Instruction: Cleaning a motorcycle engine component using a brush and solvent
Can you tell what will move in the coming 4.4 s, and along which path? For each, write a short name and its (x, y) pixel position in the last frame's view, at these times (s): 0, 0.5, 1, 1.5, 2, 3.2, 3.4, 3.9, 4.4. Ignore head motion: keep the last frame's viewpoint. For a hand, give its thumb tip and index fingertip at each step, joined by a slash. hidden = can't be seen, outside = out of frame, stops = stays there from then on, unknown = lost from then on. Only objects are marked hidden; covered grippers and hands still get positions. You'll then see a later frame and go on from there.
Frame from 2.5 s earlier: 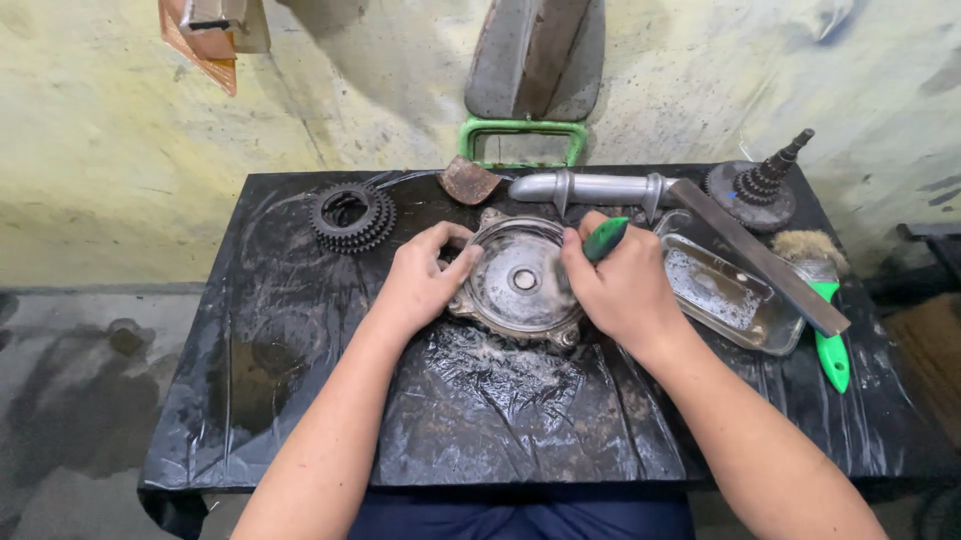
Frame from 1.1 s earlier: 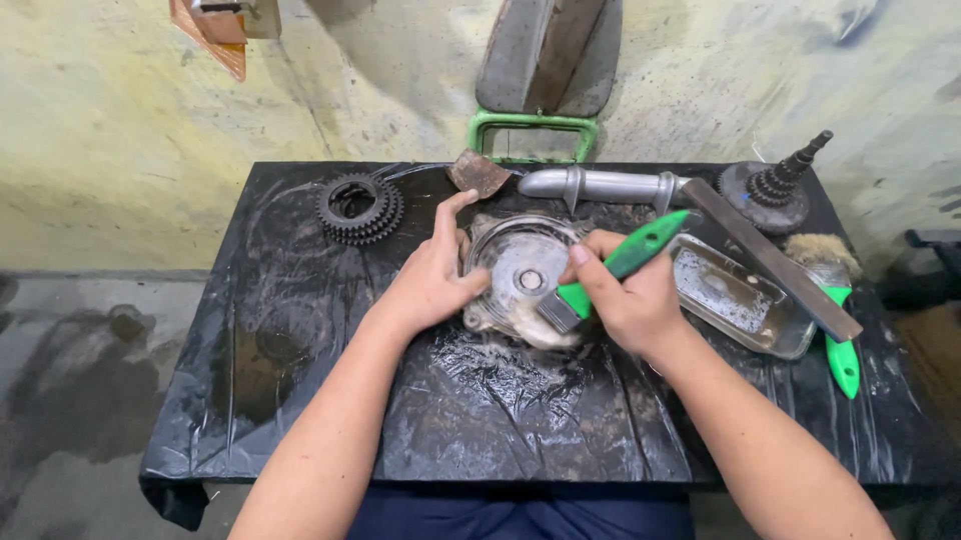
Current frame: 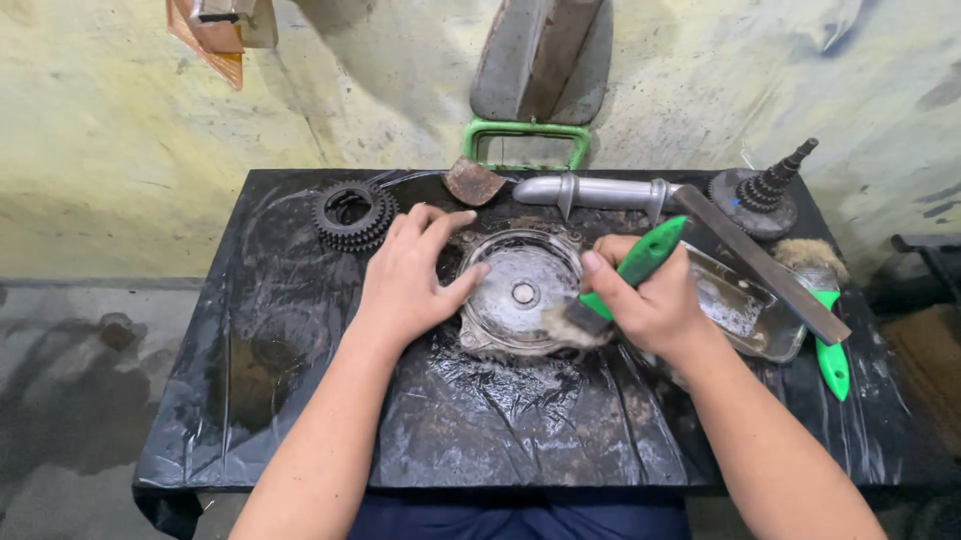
round silver metal engine cover: (522, 293) (520, 297) (519, 299) (518, 298) (518, 300) (516, 309) (515, 309) (504, 315) (504, 315)
green-handled paintbrush: (616, 282) (629, 259) (635, 244) (635, 240) (613, 285) (625, 261) (632, 255) (632, 258) (624, 257)
left hand: (477, 275)/(471, 221) (468, 254)/(464, 234) (476, 281)/(494, 233) (472, 276)/(494, 230) (472, 277)/(494, 233) (467, 290)/(492, 214) (466, 292)/(505, 232) (458, 242)/(442, 252) (472, 250)/(452, 255)
right hand: (582, 251)/(598, 297) (606, 228)/(626, 271) (615, 209)/(631, 254) (607, 218)/(609, 235) (570, 273)/(591, 308) (594, 247)/(598, 263) (596, 236)/(599, 256) (594, 236)/(598, 265) (587, 234)/(592, 262)

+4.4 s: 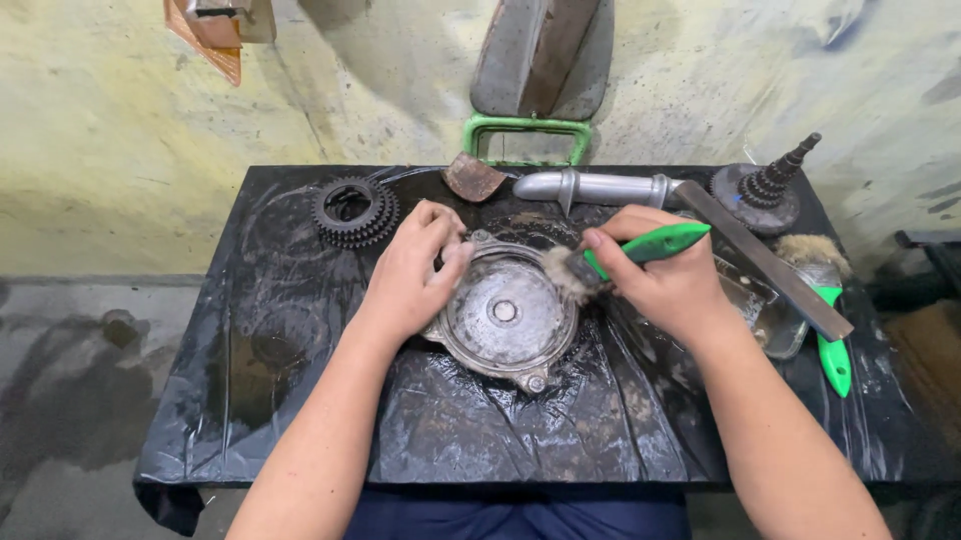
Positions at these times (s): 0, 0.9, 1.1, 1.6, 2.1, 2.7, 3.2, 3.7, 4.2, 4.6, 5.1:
round silver metal engine cover: (505, 312) (503, 313) (500, 312) (501, 309) (501, 265) (506, 271) (512, 278) (512, 275) (519, 279) stops
green-handled paintbrush: (625, 253) (634, 245) (623, 270) (626, 247) (622, 240) (618, 249) (621, 251) (617, 253) (617, 261) (664, 224) (634, 260)
left hand: (472, 246)/(452, 252) (472, 264)/(474, 235) (469, 280)/(477, 229) (465, 271)/(455, 254) (452, 249)/(431, 242) (462, 264)/(466, 237) (466, 272)/(465, 253) (463, 266)/(459, 255) (481, 290)/(469, 238) (486, 278)/(467, 213) (473, 231)/(465, 210)
right hand: (587, 230)/(592, 258) (604, 216)/(616, 255) (578, 248)/(599, 291) (598, 213)/(606, 248) (591, 211)/(600, 244) (584, 218)/(583, 247) (587, 226)/(586, 253) (580, 244)/(580, 255) (584, 250)/(575, 273) (630, 193)/(633, 225) (598, 239)/(596, 275)

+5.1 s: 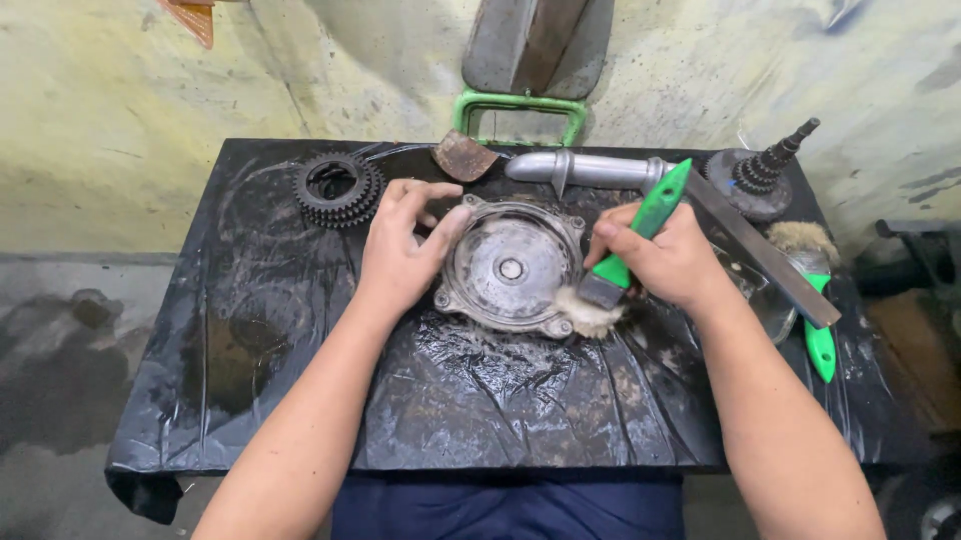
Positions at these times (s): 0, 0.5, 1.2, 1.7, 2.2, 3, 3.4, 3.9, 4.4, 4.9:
round silver metal engine cover: (510, 268) (514, 269) (517, 269) (516, 270) (515, 267) (517, 262) (521, 263) (526, 260) stops
green-handled paintbrush: (631, 246) (622, 261) (638, 237) (631, 254) (643, 242) (672, 225) (668, 206) (667, 206) (673, 200) (638, 190)
left hand: (466, 213)/(457, 191) (498, 275)/(502, 202) (486, 256)/(488, 201) (475, 281)/(484, 201) (473, 267)/(449, 200) (472, 252)/(473, 198) (490, 279)/(496, 222) (478, 244)/(475, 200) (503, 270)/(491, 204) (485, 264)/(485, 188)
right hand: (594, 224)/(591, 262) (579, 252)/(579, 284) (600, 217)/(597, 244) (592, 242)/(598, 267) (608, 215)/(606, 251) (648, 189)/(639, 222) (637, 178)/(635, 201) (638, 180)/(635, 204) (643, 175)/(641, 188) (606, 198)/(614, 184)

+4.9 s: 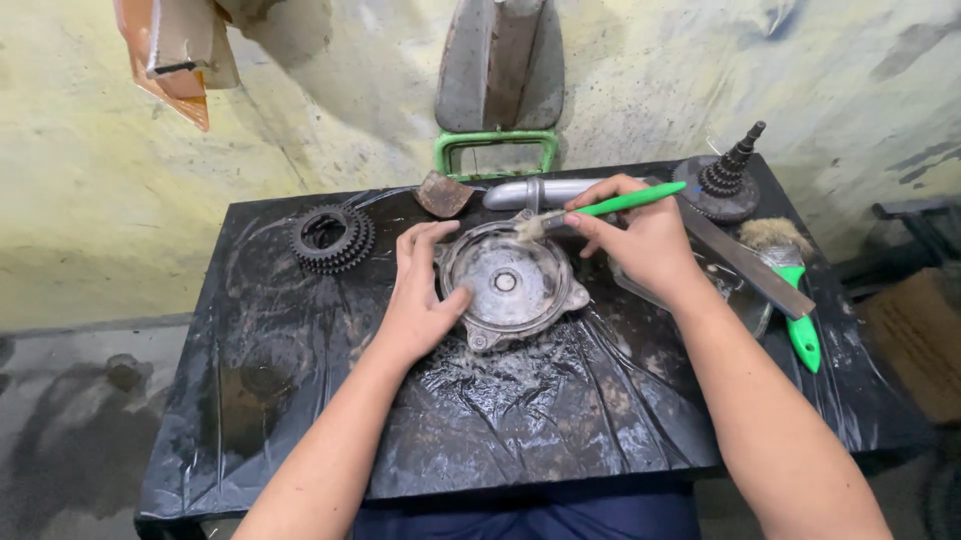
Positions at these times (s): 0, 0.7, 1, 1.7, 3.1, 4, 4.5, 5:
round silver metal engine cover: (505, 282) (508, 285) (506, 285) (509, 289) (508, 293) (504, 302) (503, 301) (495, 311)
green-handled paintbrush: (598, 208) (621, 195) (626, 205) (626, 207) (617, 229) (597, 231) (593, 264) (594, 255)
left hand: (465, 292)/(457, 223) (519, 326)/(490, 245) (461, 299)/(461, 247) (485, 304)/(463, 240) (460, 283)/(460, 244) (472, 326)/(466, 251) (463, 295)/(470, 246) (463, 285)/(440, 213)
right hand: (569, 218)/(575, 205) (597, 188)/(591, 199) (600, 202)/(602, 217) (600, 206)/(600, 217) (591, 238)/(593, 252) (569, 224)/(565, 234) (557, 269)/(559, 275) (556, 255)/(555, 267)

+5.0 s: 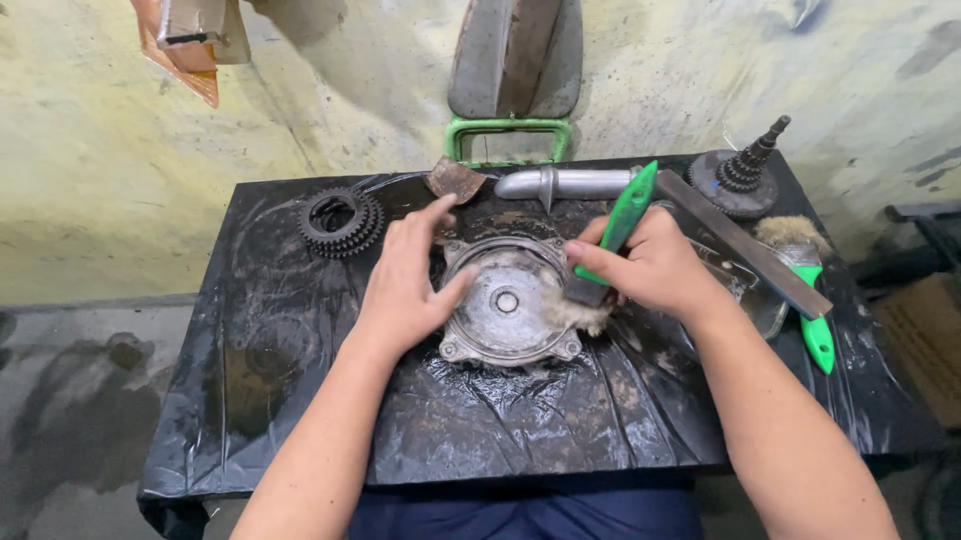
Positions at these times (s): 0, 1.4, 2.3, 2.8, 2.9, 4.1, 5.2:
round silver metal engine cover: (506, 301) (500, 315) (500, 319) (498, 320) (493, 319) (489, 334) (509, 341)
green-handled paintbrush: (610, 247) (610, 232) (596, 263) (582, 292) (585, 268) (600, 251) (593, 263)
left hand: (474, 274)/(453, 199) (443, 244)/(442, 231) (457, 256)/(457, 252) (469, 292)/(481, 213) (467, 273)/(469, 224) (466, 271)/(461, 230) (476, 301)/(452, 298)
right hand: (571, 246)/(570, 259) (576, 220)/(576, 233) (558, 273)/(561, 277) (546, 311)/(543, 309) (547, 282)/(547, 283) (562, 249)/(561, 259) (549, 257)/(550, 268)

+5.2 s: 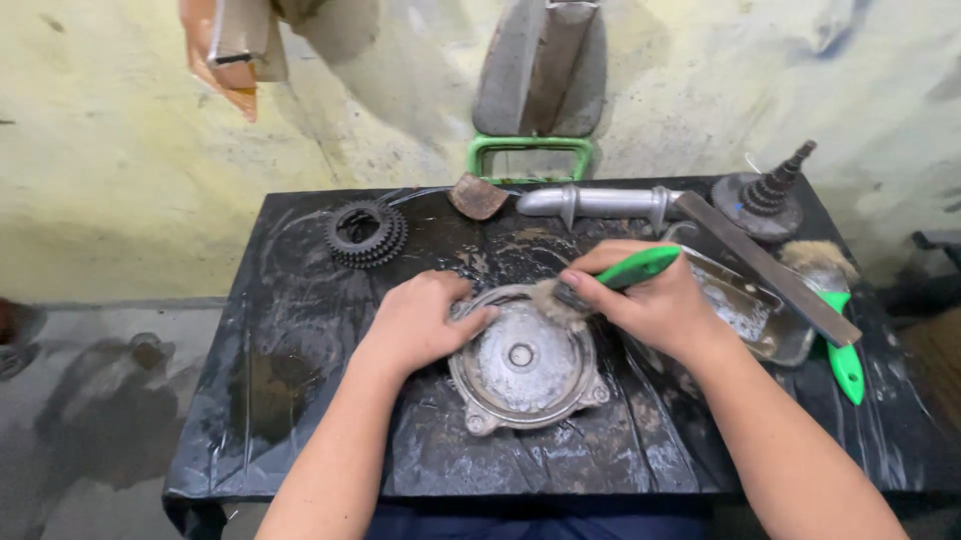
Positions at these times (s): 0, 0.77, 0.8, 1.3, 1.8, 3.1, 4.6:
round silver metal engine cover: (521, 355) (528, 322) (526, 319) (526, 313) (526, 316) (517, 326) (516, 342)
green-handled paintbrush: (608, 280) (608, 268) (611, 262) (621, 271) (623, 251) (627, 244) (621, 267)
left hand: (489, 315)/(464, 311) (483, 298)/(456, 324) (483, 297)/(456, 324) (474, 294)/(454, 331) (480, 289)/(474, 254) (482, 306)/(492, 252) (477, 290)/(476, 268)
right hand: (565, 273)/(565, 284) (574, 265)/(573, 278) (576, 255)/(574, 267) (580, 268)/(586, 290) (587, 240)/(586, 256) (591, 236)/(590, 245) (583, 260)/(585, 283)

